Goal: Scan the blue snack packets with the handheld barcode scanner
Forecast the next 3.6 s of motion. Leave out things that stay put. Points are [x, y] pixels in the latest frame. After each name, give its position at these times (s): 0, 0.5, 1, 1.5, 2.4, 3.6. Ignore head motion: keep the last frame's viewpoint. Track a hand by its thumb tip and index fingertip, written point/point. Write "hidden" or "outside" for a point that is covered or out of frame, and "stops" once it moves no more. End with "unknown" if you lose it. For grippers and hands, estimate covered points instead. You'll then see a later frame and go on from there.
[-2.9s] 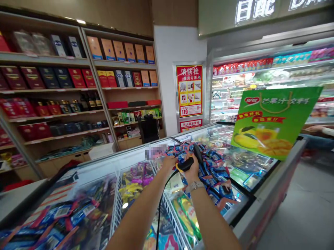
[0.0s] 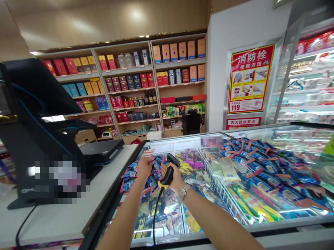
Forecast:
black and yellow barcode scanner: [170, 169] [248, 155] [269, 157] [244, 152] [209, 168] [175, 163]
blue snack packet: hidden hidden [248, 145] [211, 147] [185, 157] [165, 160]
left hand: [152, 162]/[155, 159] [201, 153]/[203, 151] [253, 150]/[252, 150] [210, 148]/[209, 149] [182, 157]/[183, 160] [162, 159]/[164, 157]
right hand: [170, 163]/[167, 164] [245, 151]/[246, 151] [264, 151]/[265, 151] [240, 147]/[241, 149] [203, 167]/[208, 174] [172, 157]/[172, 161]

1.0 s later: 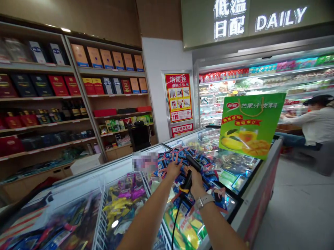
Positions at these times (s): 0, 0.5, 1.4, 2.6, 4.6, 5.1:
black and yellow barcode scanner: [190, 172] [168, 178] [125, 225] [57, 249] [122, 218] [123, 227]
blue snack packet: [177, 161] [139, 178] [100, 210] [42, 246] hidden hidden
left hand: [181, 166]/[181, 166] [138, 181]/[137, 182] [94, 214]/[94, 219] outside/[41, 239] unknown
right hand: [187, 167]/[188, 166] [164, 173]/[166, 173] [117, 226]/[121, 239] [52, 237]/[52, 245] [112, 219]/[115, 221] [116, 232]/[123, 242]

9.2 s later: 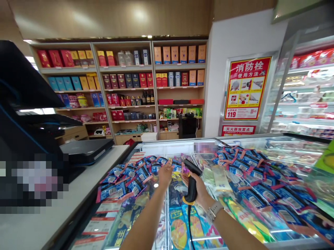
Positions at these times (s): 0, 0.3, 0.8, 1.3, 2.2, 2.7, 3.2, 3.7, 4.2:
black and yellow barcode scanner: [192, 179] [168, 175] [197, 174] [295, 205] [219, 171] [195, 177] [195, 177] [173, 174] [218, 170]
blue snack packet: [176, 167] [156, 168] hidden hidden hidden hidden hidden hidden hidden
blue snack packet: hidden hidden hidden [255, 182] hidden hidden [174, 163] [161, 165] hidden
left hand: [172, 165]/[173, 169] [151, 167]/[153, 166] [178, 166]/[181, 164] [260, 193]/[257, 186] unknown
right hand: [188, 171]/[188, 173] [167, 168]/[167, 171] [196, 167]/[196, 168] [291, 192]/[290, 193] [215, 164]/[216, 167] [189, 175]/[190, 178] [190, 175]/[191, 179] [171, 167]/[172, 171] [215, 163]/[216, 164]

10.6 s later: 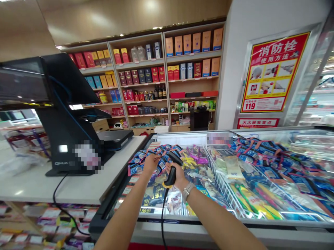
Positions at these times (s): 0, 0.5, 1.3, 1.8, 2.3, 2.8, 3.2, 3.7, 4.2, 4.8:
black and yellow barcode scanner: [173, 169] [241, 156] [272, 160] [222, 155] [219, 157] [220, 159] [219, 157] [215, 159] [213, 158] [183, 156]
blue snack packet: hidden hidden [256, 144] [210, 150] [205, 156] [206, 153] [198, 148] [194, 149] [193, 148] [169, 153]
left hand: [159, 159]/[162, 156] [206, 150]/[209, 149] [257, 144]/[254, 148] [214, 154]/[206, 148] [208, 156]/[205, 151] [208, 156]/[207, 153] [198, 150]/[197, 152] [195, 149]/[194, 153] [192, 148]/[191, 151] [167, 149]/[165, 146]
right hand: [171, 163]/[172, 163] [239, 152]/[239, 153] [268, 154]/[269, 154] [216, 150]/[219, 152] [212, 153]/[215, 152] [212, 154]/[216, 156] [212, 153]/[215, 156] [210, 161]/[215, 166] [209, 151]/[209, 154] [182, 151]/[181, 152]

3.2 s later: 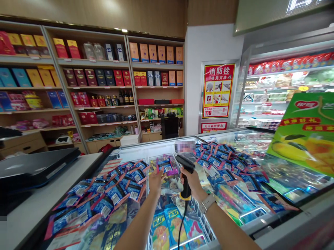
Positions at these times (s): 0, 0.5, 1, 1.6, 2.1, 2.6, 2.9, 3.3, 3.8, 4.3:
black and yellow barcode scanner: [186, 174] [181, 178] [180, 177] [147, 180] [212, 164] [225, 166] [221, 163] [183, 169] [180, 177] [182, 177]
blue snack packet: [164, 165] [160, 167] [158, 166] [129, 178] hidden hidden hidden hidden hidden hidden
blue snack packet: hidden hidden hidden hidden hidden [210, 156] [191, 160] [164, 165] [160, 168] [161, 170]
left hand: [164, 168]/[163, 170] [161, 167]/[160, 172] [157, 166]/[156, 170] [126, 174]/[124, 169] [177, 164]/[179, 163] [213, 158]/[209, 159] unknown
right hand: [179, 170]/[181, 174] [176, 181]/[182, 187] [174, 169]/[175, 173] [145, 173]/[144, 175] [210, 159]/[210, 160] [224, 160]/[225, 163] [218, 158]/[219, 160] [179, 167]/[180, 169] [176, 180]/[182, 189] [175, 175]/[178, 180]

